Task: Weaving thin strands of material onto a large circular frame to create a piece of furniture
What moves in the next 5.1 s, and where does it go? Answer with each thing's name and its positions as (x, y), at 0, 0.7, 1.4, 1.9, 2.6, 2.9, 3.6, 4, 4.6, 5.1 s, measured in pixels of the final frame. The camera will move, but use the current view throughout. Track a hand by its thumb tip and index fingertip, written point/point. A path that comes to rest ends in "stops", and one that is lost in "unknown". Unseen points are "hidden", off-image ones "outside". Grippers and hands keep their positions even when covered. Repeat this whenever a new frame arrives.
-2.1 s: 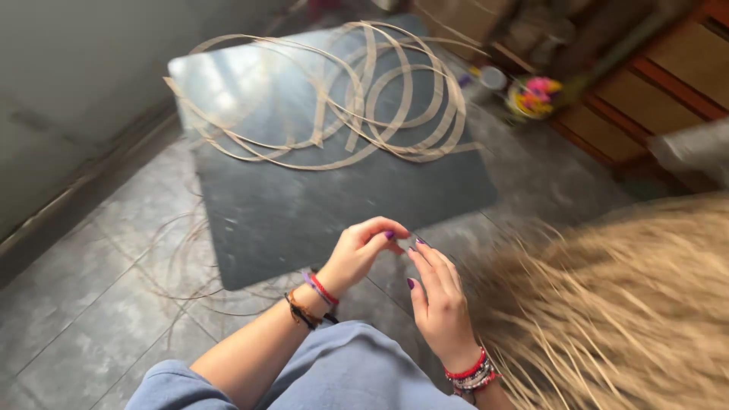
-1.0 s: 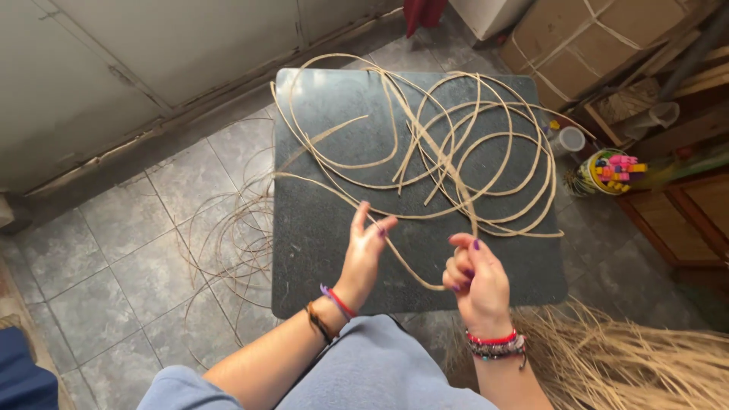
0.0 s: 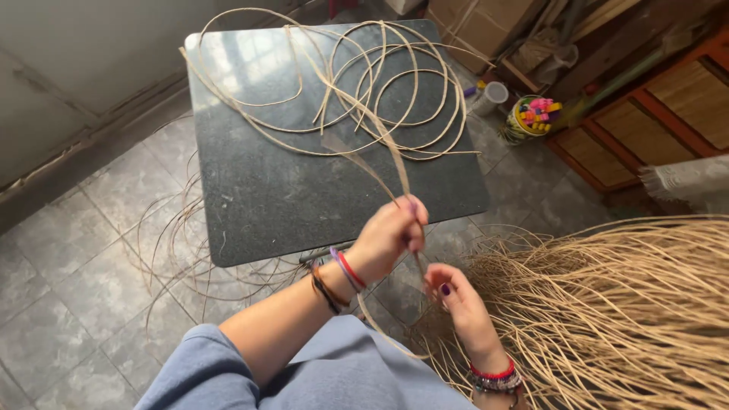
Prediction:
thin tan wicker strand: (404, 188) (429, 174) (534, 396) outside outside outside outside outside outside outside
left hand: (414, 216)/(421, 225) (437, 199)/(462, 203) (418, 369)/(431, 374) outside outside outside outside outside outside outside
right hand: (443, 285)/(433, 272) (433, 314)/(420, 311) (482, 390)/(466, 371) outside outside outside outside outside outside outside

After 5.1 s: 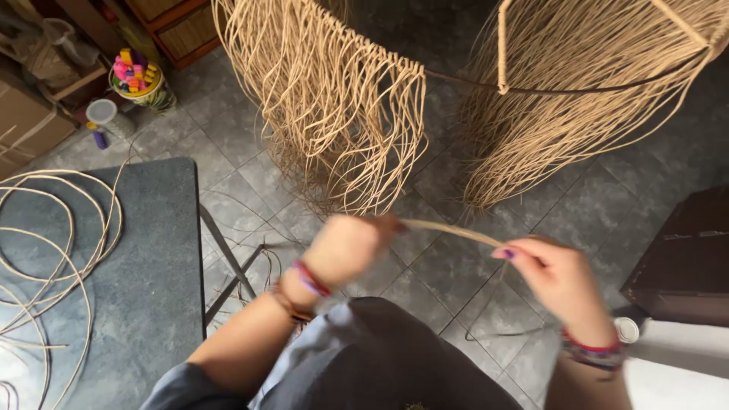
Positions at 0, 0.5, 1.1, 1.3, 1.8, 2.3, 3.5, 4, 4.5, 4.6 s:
thin tan wicker strand: (450, 229) (464, 242) (471, 238) (472, 223) (437, 205) (404, 176) (463, 114) (487, 100) (472, 99) (466, 103)
left hand: (385, 239)/(387, 236) (456, 270)/(462, 221) (467, 257)/(469, 205) (434, 239)/(436, 237) (436, 220)/(440, 190) (363, 164)/(372, 160) (459, 141)/(453, 162) (471, 81)/(467, 75) (454, 104)/(466, 102) (440, 121)/(437, 118)
right hand: (507, 257)/(496, 252) (463, 250)/(460, 256) (478, 236)/(471, 239) (505, 226)/(496, 229) (443, 211)/(446, 218) (442, 198)/(440, 202) (468, 128)/(452, 121) (479, 117)/(486, 103) (472, 123)/(461, 132) (465, 129)/(456, 137)

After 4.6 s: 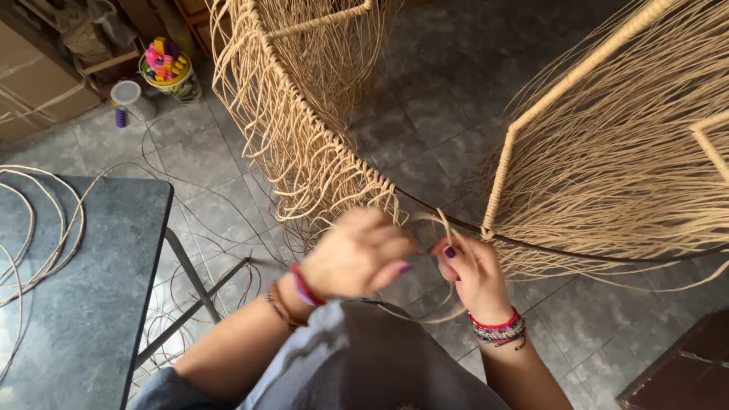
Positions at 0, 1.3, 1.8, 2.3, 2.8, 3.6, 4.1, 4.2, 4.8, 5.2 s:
thin tan wicker strand: (447, 230) (425, 218) (414, 215) (382, 194) (340, 148) (345, 134) (328, 139) (325, 142) (275, 168) (258, 137)
large circular frame with wicker fringe: (408, 196) (408, 196) (408, 196) (408, 196) (408, 196) (408, 196) (408, 196) (408, 196) (348, 175) (364, 169)
left hand: (400, 260)/(403, 247) (320, 198)/(336, 173) (354, 189)/(378, 181) (343, 183)/(365, 174) (374, 117)/(369, 167) (360, 53)/(361, 99) (355, 58)/(357, 107) (327, 89)/(330, 134) (270, 203)/(262, 249) (262, 174)/(282, 206)
right hand: (445, 250)/(433, 255) (427, 243)/(412, 240) (418, 245)/(403, 244) (394, 232)/(377, 225) (390, 220)/(391, 219) (376, 224)/(362, 224) (372, 227)/(358, 229) (367, 230)/(353, 229) (369, 202)/(373, 195) (374, 192)/(383, 187)

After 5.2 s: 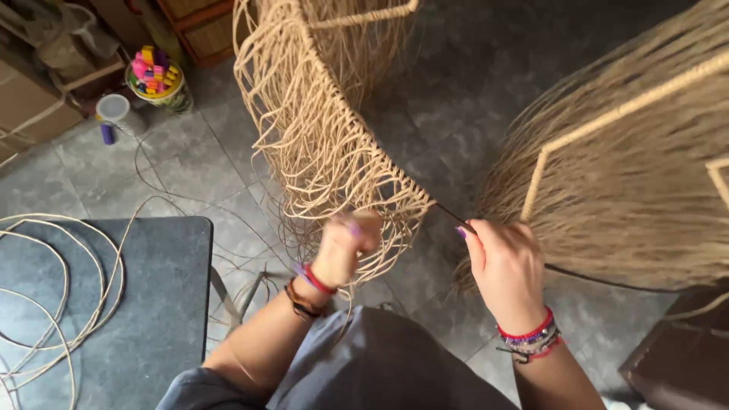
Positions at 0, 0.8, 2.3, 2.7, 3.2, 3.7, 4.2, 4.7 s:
thin tan wicker strand: (404, 216) (425, 231) stops
thin tan wicker strand: hidden hidden outside outside (87, 361) (97, 283) (63, 343) (220, 262)
large circular frame with wicker fringe: (440, 206) (412, 192) stops
left hand: (360, 230)/(373, 255) (338, 310)/(346, 290) (142, 409)/(110, 373) outside/(55, 402) (128, 356)/(154, 340) (140, 353)/(139, 334) (97, 327)/(107, 315) (262, 307)/(280, 330)
right hand: (463, 233)/(469, 226) (353, 312)/(336, 281) (131, 331)/(150, 376) (208, 312)/(217, 349) (181, 352)/(164, 333) (214, 310)/(226, 335) (278, 331)/(294, 344) (246, 378)/(274, 368)

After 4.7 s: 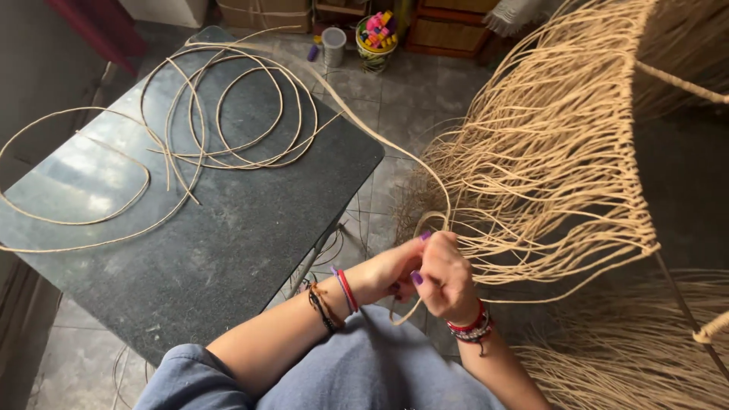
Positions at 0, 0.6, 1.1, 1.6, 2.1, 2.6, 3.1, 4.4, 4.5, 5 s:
thin tan wicker strand: (439, 184) (471, 196) (528, 243) (505, 253) (532, 277) (546, 302) (558, 321) (574, 364) (583, 347) (577, 373)
left hand: (427, 239)/(426, 265) (432, 293)/(444, 271) (455, 318)/(446, 317) (523, 282)/(530, 300) (502, 200)/(508, 213) (523, 208)/(528, 230) (558, 261)/(560, 289) (543, 348)/(552, 349) (508, 289)/(525, 296) (562, 384)/(584, 362)
right hand: (415, 273)/(426, 284) (469, 256)/(451, 253) (510, 266)/(492, 246) (500, 307)/(489, 302) (546, 347)/(518, 335) (555, 354)/(530, 339) (566, 357)/(543, 338) (595, 396)/(585, 381) outside (588, 385)/(584, 388)

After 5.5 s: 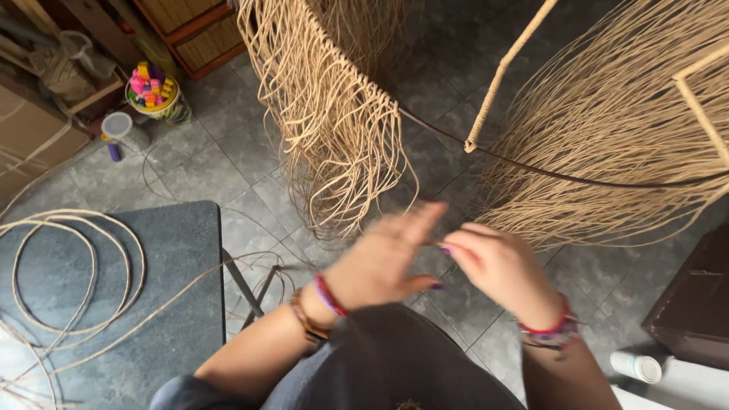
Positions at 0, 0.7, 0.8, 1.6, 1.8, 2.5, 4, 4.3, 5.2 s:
thin tan wicker strand: (436, 243) (452, 230) (449, 221) (392, 195) (409, 201) (441, 140) (436, 146) (438, 152) (433, 154)
left hand: (430, 271)/(432, 211) (441, 244)/(442, 222) (416, 235)/(421, 223) (334, 172)/(344, 174) (348, 194)/(364, 187) (425, 167)/(420, 169) (341, 117)/(345, 108) (377, 106)/(392, 109) (391, 138)/(414, 119)
right hand: (456, 249)/(447, 246) (462, 233)/(456, 235) (478, 227)/(473, 234) (455, 223)/(446, 222) (475, 215)/(462, 208) (440, 151)/(450, 112) (446, 178)/(436, 182) (443, 179)/(429, 179) (431, 172)/(411, 172)

